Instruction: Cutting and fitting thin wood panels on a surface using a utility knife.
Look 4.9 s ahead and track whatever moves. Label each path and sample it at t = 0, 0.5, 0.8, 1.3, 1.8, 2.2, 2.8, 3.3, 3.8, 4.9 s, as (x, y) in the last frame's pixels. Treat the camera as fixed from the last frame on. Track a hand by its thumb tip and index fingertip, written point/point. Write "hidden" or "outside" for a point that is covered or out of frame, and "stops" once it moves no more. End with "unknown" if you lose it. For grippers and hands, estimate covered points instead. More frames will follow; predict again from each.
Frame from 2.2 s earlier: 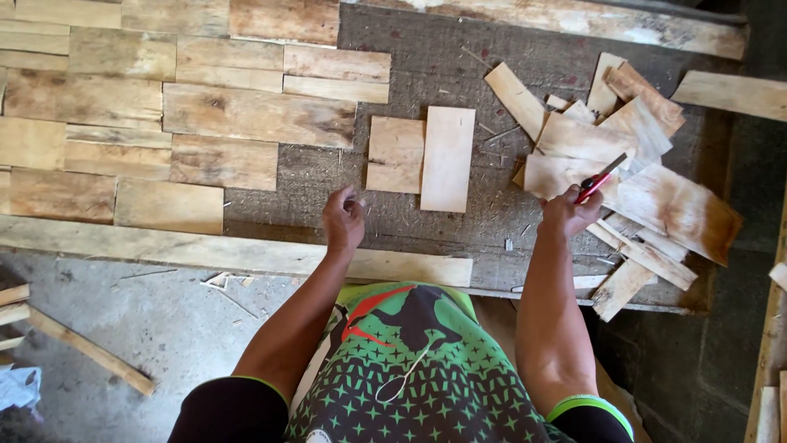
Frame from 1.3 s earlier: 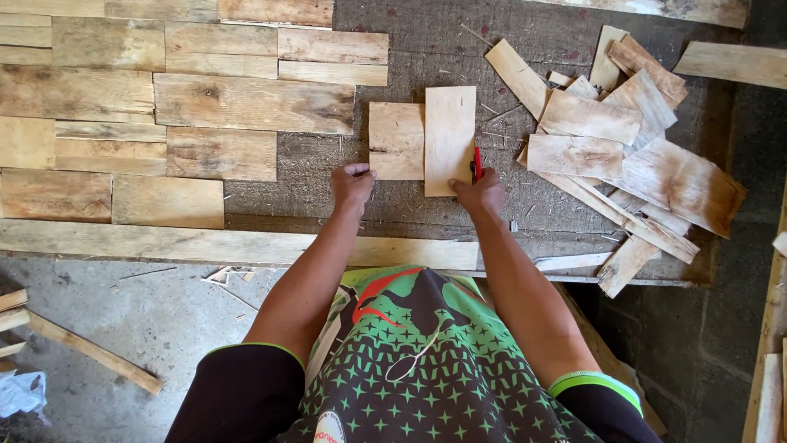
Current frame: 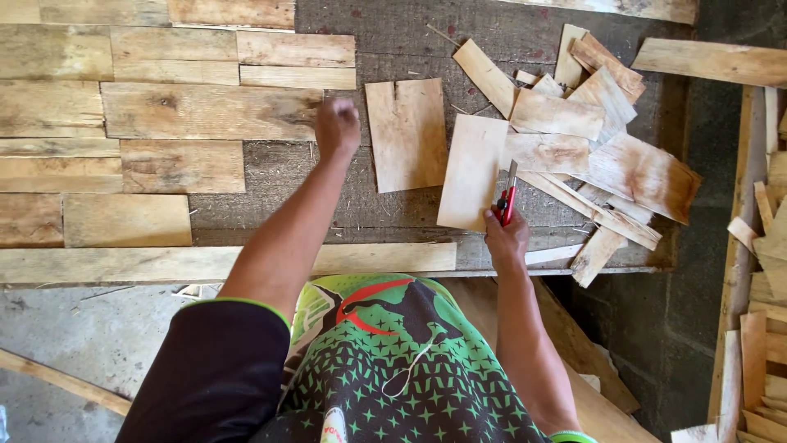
red utility knife: (508, 199) (439, 151) (433, 153) (433, 155) (432, 156) (430, 157) (426, 156) stops
pale rectangular wood panel: (472, 172) (401, 137) (397, 140) (399, 140) (397, 140) (398, 141) (394, 141) stops
left hand: (351, 110)/(355, 110) (377, 174)/(370, 167) (367, 159)/(368, 151) outside (454, 334)/(480, 322) (367, 177)/(384, 170) (373, 174)/(368, 160) (372, 175)/(367, 159) (373, 178)/(366, 160) (375, 152)/(367, 157)
right hand: (485, 210)/(488, 210) (425, 169)/(433, 164) (419, 170)/(428, 167) (419, 173)/(426, 170) (419, 173)/(427, 170) (417, 174)/(424, 171) (412, 175)/(420, 171) stops

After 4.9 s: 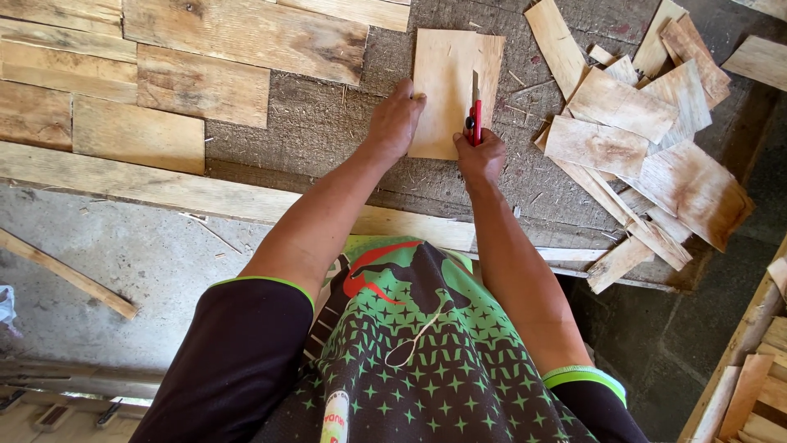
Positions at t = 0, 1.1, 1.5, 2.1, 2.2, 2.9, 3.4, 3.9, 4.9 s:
red utility knife: (475, 116) (473, 117) (472, 119) (500, 133) (489, 130) (487, 129) (506, 87) (469, 78) (471, 86)
brown-stained wood panel: (489, 80) (489, 80) (489, 80) (482, 99) (483, 98) (493, 84) (494, 82) (512, 72) (512, 72)
left hand: (424, 97)/(413, 101) (424, 100)/(410, 102) (423, 122)/(413, 117) (418, 116)/(439, 92) (421, 112)/(449, 90) (446, 101)/(446, 86) (443, 142)/(453, 74) (440, 135)/(456, 85) (440, 140)/(462, 77)
right hand: (455, 135)/(464, 134) (454, 137)/(462, 134) (453, 138)/(462, 137) (476, 146)/(482, 147) (465, 148)/(474, 150) (462, 146)/(477, 144) (500, 101)/(509, 87) (462, 99)/(481, 66) (470, 117)/(482, 77)

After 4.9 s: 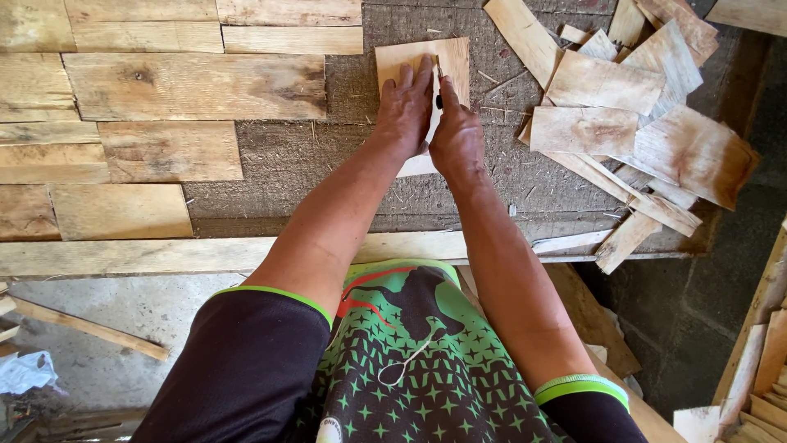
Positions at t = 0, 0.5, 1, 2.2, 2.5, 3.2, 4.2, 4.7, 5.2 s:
red utility knife: (440, 89) (444, 110) (448, 133) (448, 176) (448, 187) (462, 183) (441, 73) (445, 105) (448, 150)
right hand: (444, 120)/(450, 77) (453, 137)/(453, 100) (457, 162)/(455, 124) (457, 205)/(457, 169) (456, 213)/(457, 181) (466, 205)/(467, 171) (456, 102)/(452, 63) (454, 124)/(451, 95) (460, 175)/(453, 143)

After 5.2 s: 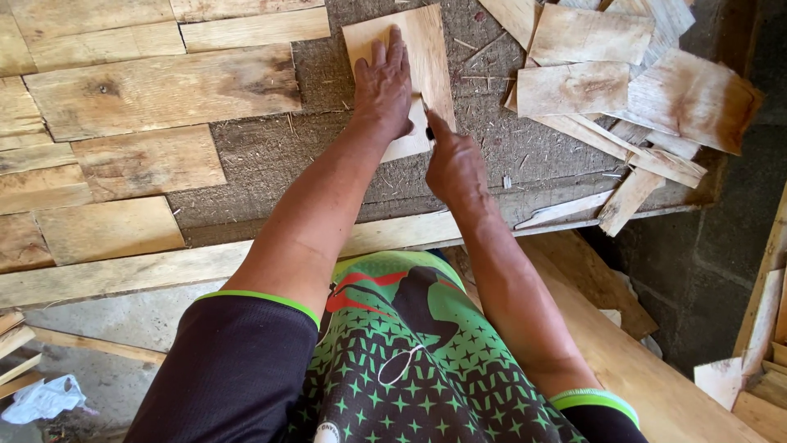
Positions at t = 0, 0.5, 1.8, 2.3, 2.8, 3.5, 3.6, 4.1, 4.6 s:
red utility knife: (429, 123) (436, 165) (415, 52) (410, 48) (413, 50) (424, 108) (427, 113) (438, 175) (438, 87)
left hand: (395, 126)/(395, 49) (403, 137)/(397, 43) (401, 140)/(398, 54) (398, 137)/(397, 50) (404, 136)/(398, 50) (402, 136)/(403, 60) (402, 137)/(401, 58) (406, 136)/(399, 43) (410, 142)/(403, 47)
right hand: (444, 148)/(433, 115) (450, 187)/(437, 154) (427, 80)/(424, 42) (427, 78)/(420, 37) (428, 77)/(417, 39) (438, 130)/(428, 96) (441, 139)/(431, 105) (457, 201)/(442, 167) (450, 113)/(445, 78)

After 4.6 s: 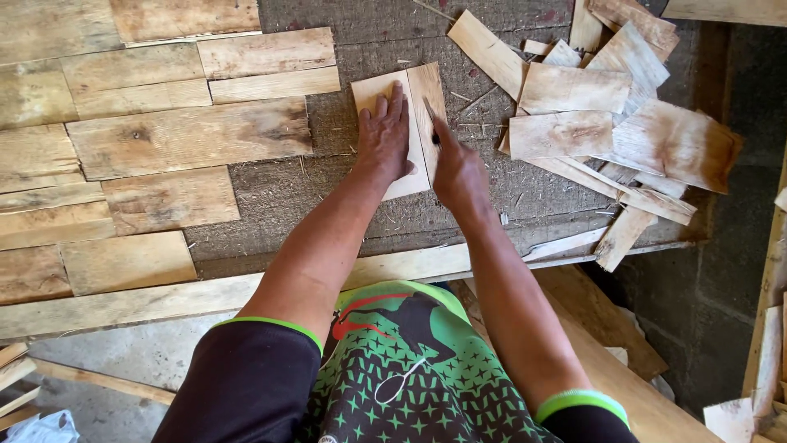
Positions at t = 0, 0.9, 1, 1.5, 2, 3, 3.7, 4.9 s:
red utility knife: (434, 126) (431, 170) (435, 198) (470, 132) (474, 122) (440, 162) (524, 94) (514, 96)
pale rectangular wood panel: (390, 135) (390, 135) (390, 135) (390, 135) (388, 141) (391, 137) (471, 78) (469, 49)
brown-stained wood panel: hidden hidden hidden hidden hidden hidden (382, 152) (322, 183)
narrow wood strip: (428, 113) (431, 119) (430, 123) (435, 114) (435, 116) (459, 129) stops
left hand: (409, 175)/(403, 92) (402, 163)/(403, 89) (410, 172)/(402, 87) (411, 170)/(396, 107) (394, 191)/(369, 154) (386, 180)/(363, 168) (373, 182)/(367, 170) (357, 187)/(354, 185)
right hand: (445, 148)/(440, 119) (448, 191)/(436, 158) (453, 217)/(442, 186) (440, 169)/(460, 133) (432, 165)/(463, 121) (425, 176)/(438, 143) (505, 121)/(526, 87) (402, 168)/(396, 159)

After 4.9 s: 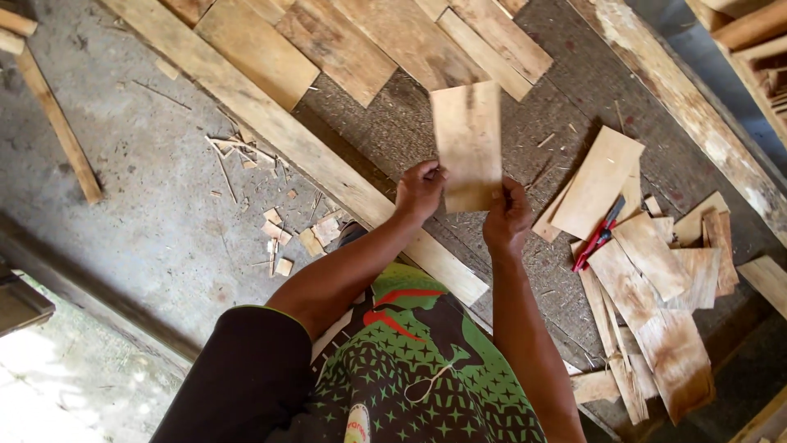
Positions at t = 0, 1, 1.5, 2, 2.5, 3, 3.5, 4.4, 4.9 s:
brown-stained wood panel: (467, 145) (407, 132) (388, 129) (383, 125) (382, 125) (381, 126) (378, 119) stops
left hand: (445, 174)/(441, 171) (310, 110)/(305, 87) (318, 112)/(312, 91) (322, 109)/(312, 94) (324, 106)/(311, 95) (322, 106)/(310, 95) (332, 96)/(314, 71) (352, 86)/(331, 48) (349, 84)/(329, 49)
right hand: (499, 191)/(501, 181) (447, 161)/(451, 154) (428, 152)/(432, 145) (423, 149)/(427, 144) (420, 147)/(435, 138) (419, 156)/(432, 134) (406, 161)/(440, 124) (416, 163)/(434, 127) (415, 164)/(433, 128)

